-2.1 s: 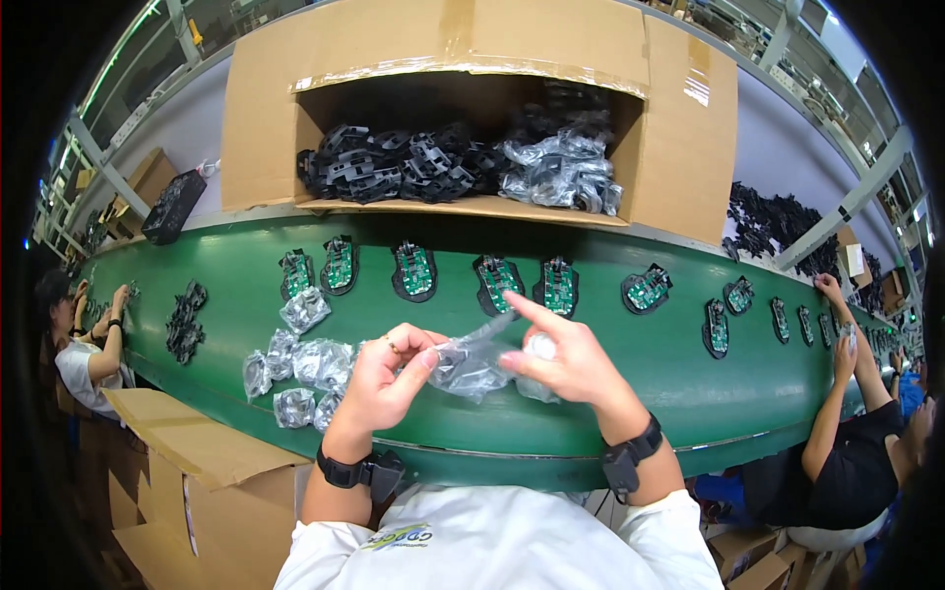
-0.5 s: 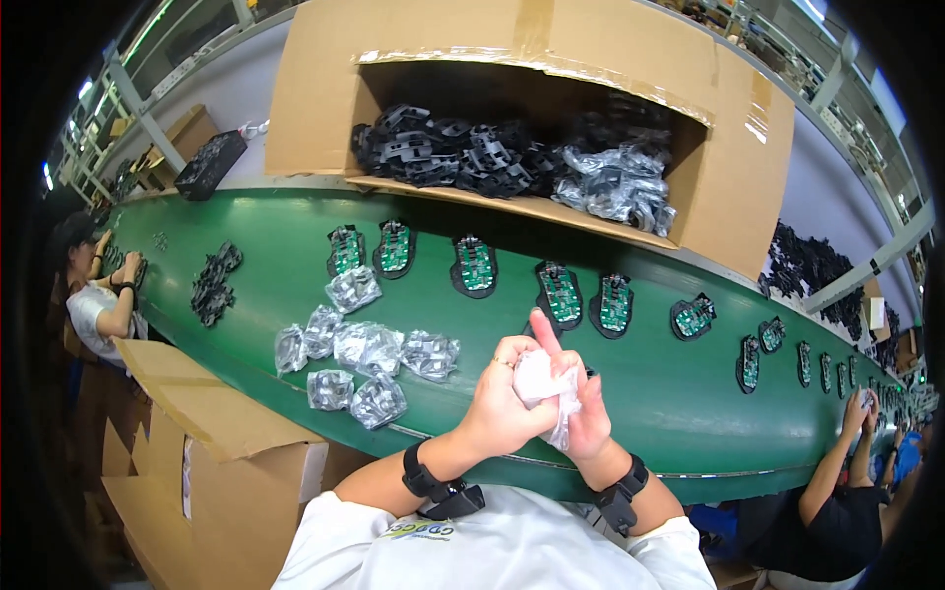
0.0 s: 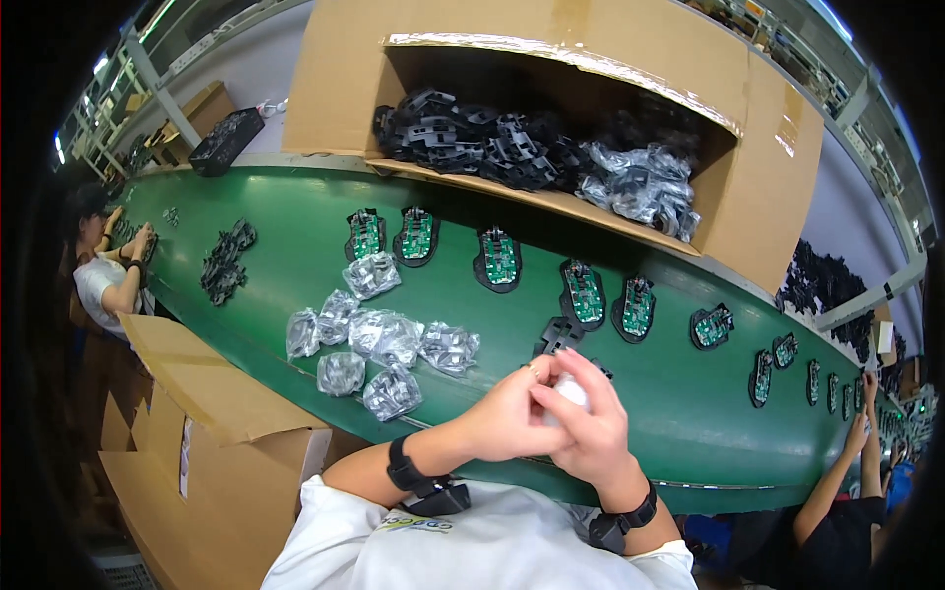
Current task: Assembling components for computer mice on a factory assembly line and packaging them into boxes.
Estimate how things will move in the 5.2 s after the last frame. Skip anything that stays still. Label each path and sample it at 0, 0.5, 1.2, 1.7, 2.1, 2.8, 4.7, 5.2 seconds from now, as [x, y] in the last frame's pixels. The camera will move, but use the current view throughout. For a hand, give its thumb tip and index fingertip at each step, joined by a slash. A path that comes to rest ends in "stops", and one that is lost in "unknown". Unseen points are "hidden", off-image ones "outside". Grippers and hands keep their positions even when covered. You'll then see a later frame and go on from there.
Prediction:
wad of crumpled plastic bags: [567, 395] [574, 419] [570, 391] [578, 332] [566, 364] [527, 392] [578, 336] [546, 376]
clear plastic part bag: [447, 348] [454, 336] [511, 372] [507, 337] [556, 384] hidden hidden hidden
clear plastic part bag: [385, 338] [385, 338] [385, 338] [385, 338] [385, 338] [385, 338] [501, 352] [543, 399]
left hand: [571, 429]/[574, 375] [459, 347]/[460, 337] [481, 355]/[485, 344] [461, 341]/[462, 330] [539, 402]/[537, 361] [547, 405]/[550, 361] [478, 333]/[489, 314] [538, 418]/[536, 339]
right hand: [544, 418]/[542, 384] [560, 409]/[560, 402] [550, 382]/[556, 377] [544, 324]/[547, 315] [580, 365]/[576, 349] [476, 448]/[487, 386] [545, 339]/[551, 328] [579, 399]/[564, 364]

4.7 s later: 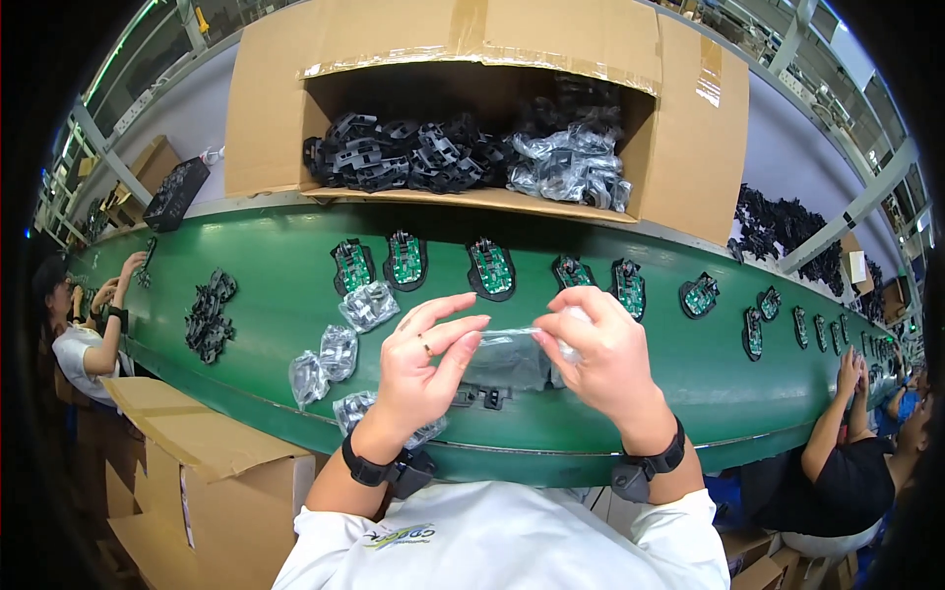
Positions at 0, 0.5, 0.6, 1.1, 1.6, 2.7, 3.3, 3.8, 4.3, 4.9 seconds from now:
wad of crumpled plastic bags: [571, 327] [550, 370] [539, 378] [523, 382] [576, 419] [500, 396] [509, 389] [504, 383] [532, 353] [534, 327]
clear plastic part bag: [509, 357] [559, 391] [554, 399] hidden hidden hidden hidden hidden hidden hidden
clear plastic part bag: [368, 305] [368, 305] [368, 305] [368, 305] [377, 305] [449, 323] [440, 363] [435, 356] [453, 370] [471, 322]
left hand: [477, 343]/[485, 323] [550, 410]/[532, 338] [549, 414]/[542, 346] [542, 413]/[538, 355] [362, 300]/[354, 293] [435, 332]/[439, 327] [408, 327]/[432, 306] [397, 326]/[421, 321] [405, 358]/[402, 346] [479, 414]/[479, 409]
right hand: [541, 336]/[545, 325] [585, 384]/[564, 355] [573, 393]/[546, 357] [495, 439]/[477, 391] [566, 421]/[568, 413] [472, 399]/[493, 329] [493, 386]/[498, 371] [483, 379]/[498, 374] [520, 359]/[514, 344] [519, 320]/[513, 300]

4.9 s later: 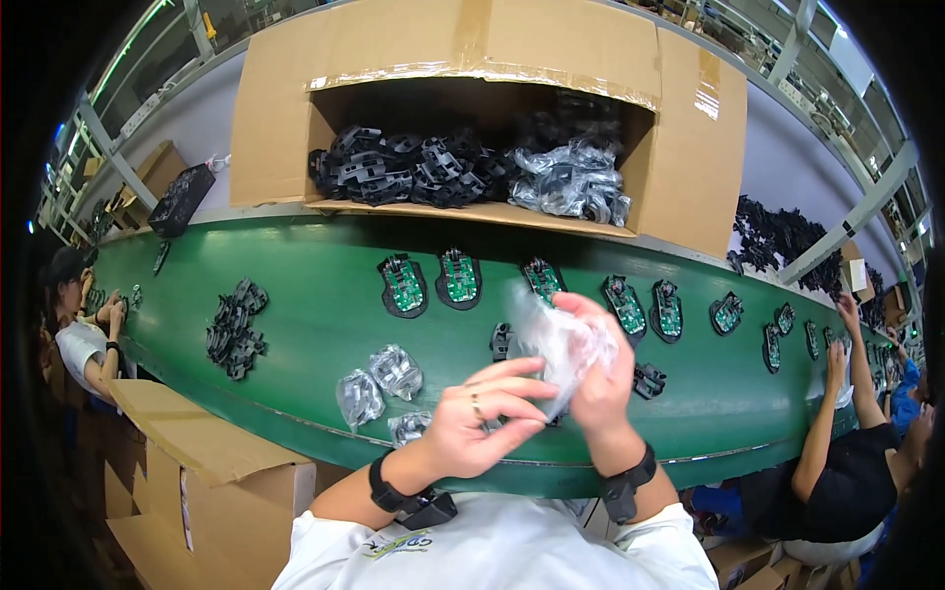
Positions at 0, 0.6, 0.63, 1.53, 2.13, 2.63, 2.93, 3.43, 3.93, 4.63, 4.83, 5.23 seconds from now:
wad of crumpled plastic bags: [585, 342] [553, 404] [551, 404] [585, 418] [549, 353] [549, 328] [559, 322] [491, 403] [509, 395] [513, 418] [516, 403] [526, 407]
clear plastic part bag: [546, 339] [573, 417] [572, 418] hidden hidden hidden hidden hidden hidden hidden hidden hidden
clear plastic part bag: [394, 372] [394, 372] [394, 372] [394, 372] [479, 368] [463, 366] [476, 323] [487, 438] hidden hidden hidden hidden
clear plastic part bag: [409, 429] [409, 429] [409, 429] [409, 429] [409, 429] [409, 429] hidden hidden hidden [445, 397] [453, 393] [443, 408]
left hand: [534, 426]/[536, 420] [552, 432]/[555, 363] [554, 431]/[553, 363] [463, 411]/[466, 377] [443, 356]/[445, 349] [420, 343]/[430, 314] [475, 403]/[493, 380] [503, 428]/[495, 371] [498, 436]/[511, 358] [446, 397]/[445, 381] [440, 384]/[447, 371] [418, 365]/[436, 347]
right hand: [572, 336]/[564, 317] [567, 381]/[548, 339] [568, 389]/[549, 341] [568, 430]/[562, 428] [494, 379]/[539, 338] [517, 341]/[520, 332] [533, 316]/[535, 314] [512, 415]/[488, 382] [495, 421]/[476, 398] [468, 431]/[502, 367] [486, 404]/[498, 377] [500, 395]/[502, 383]

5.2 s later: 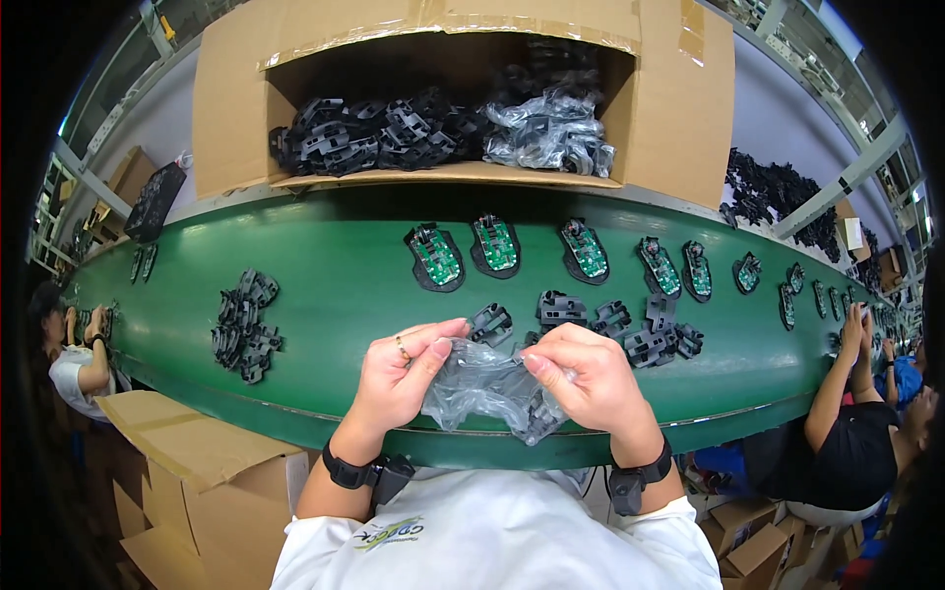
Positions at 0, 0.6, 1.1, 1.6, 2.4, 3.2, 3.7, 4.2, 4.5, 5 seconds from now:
wad of crumpled plastic bags: [558, 375] [543, 342] [498, 370] [579, 371] [485, 358] [484, 361] [535, 322] [504, 342] [439, 380] [641, 415]
clear plastic part bag: [392, 372] [392, 372] [392, 372] [392, 372] [408, 373] [418, 376] [399, 332] [451, 381] [469, 445] hidden
clear plastic part bag: [480, 386] [528, 344] [507, 392] hidden hidden hidden hidden hidden hidden hidden
left hand: [443, 342]/[458, 321] [527, 413]/[532, 402] [507, 390]/[502, 344] [388, 343]/[388, 324] [391, 329]/[405, 326] [414, 342]/[410, 359] [373, 326]/[371, 328] [457, 426]/[451, 413] [453, 407]/[442, 341] [516, 434]/[540, 402]
right hand: [531, 364]/[531, 352] [562, 340]/[545, 335] [502, 416]/[503, 361] [559, 386]/[550, 381] [454, 385]/[461, 356] [459, 370]/[464, 358] [495, 336]/[498, 320] [492, 345]/[486, 329] [433, 430]/[433, 382] [623, 423]/[625, 422]

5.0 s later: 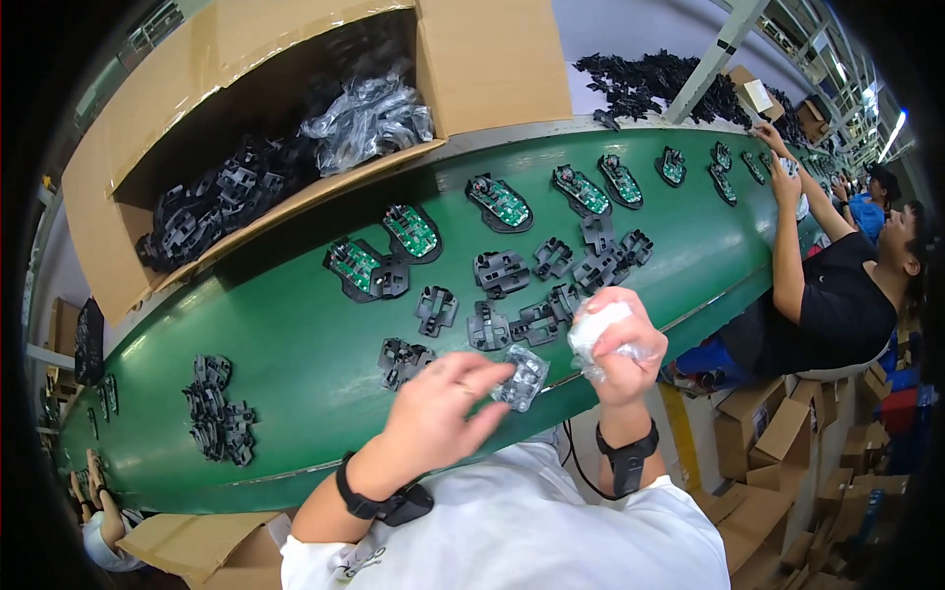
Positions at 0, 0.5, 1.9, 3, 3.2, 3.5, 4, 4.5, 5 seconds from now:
wad of crumpled plastic bags: [605, 339] [544, 355] [418, 344] [396, 317] [398, 313] [389, 281] [410, 373] [528, 320] [612, 230]
clear plastic part bag: [520, 378] [464, 351] [383, 377] [339, 379] [355, 376] [329, 334] [362, 312] [440, 357] [526, 372]
left hand: [495, 407]/[502, 368] [453, 384]/[445, 378] [333, 381]/[324, 352] [298, 376]/[289, 376] [312, 379]/[302, 378] [293, 343]/[278, 344] [348, 351]/[350, 337] [395, 388]/[399, 383] [499, 356]/[496, 345]
right hand: [591, 353]/[592, 352] [508, 367]/[521, 356] [412, 378]/[400, 369] [377, 348]/[368, 337] [372, 325]/[364, 315] [365, 306]/[365, 295] [399, 387]/[390, 372] [530, 312]/[509, 292] [594, 238]/[593, 225]

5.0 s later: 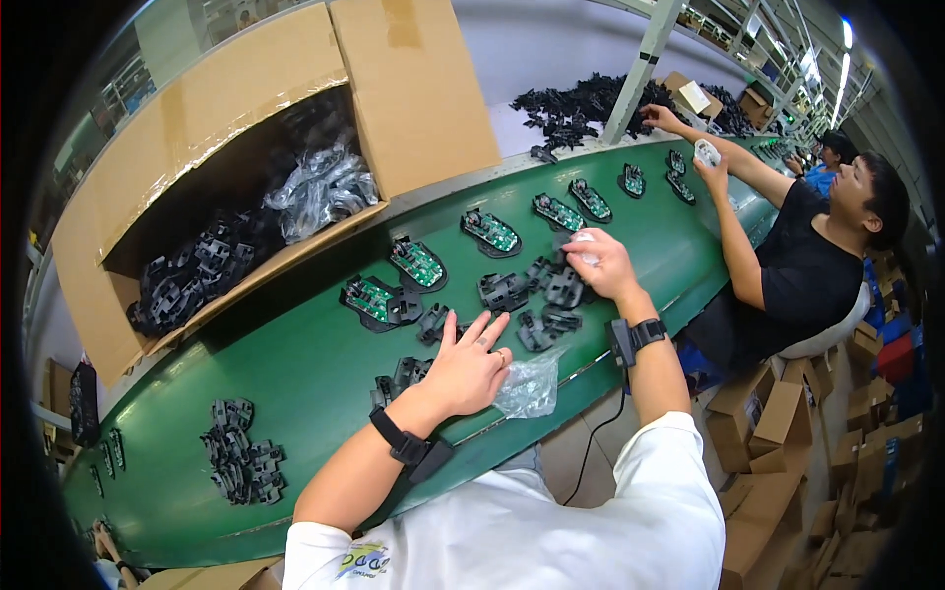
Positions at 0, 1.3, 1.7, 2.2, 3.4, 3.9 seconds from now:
wad of crumpled plastic bags: [585, 248] [296, 377] [372, 394] [376, 394] [379, 379] [387, 371]
clear plastic part bag: [529, 385] [251, 443] [336, 424] [338, 403] [364, 383] [403, 388]
bunch of black plastic mouse brackets: [543, 298] [254, 437] stops
left hand: [501, 375]/[497, 365] [229, 451]/[246, 470] [323, 415]/[332, 434] [332, 415]/[347, 420] [398, 433]/[382, 431] [422, 438]/[414, 432]
right hand: [570, 257]/[568, 246] [270, 394]/[269, 383] [356, 415]/[355, 403] [359, 421]/[359, 401] [375, 380]/[356, 343] [392, 375]/[387, 346]

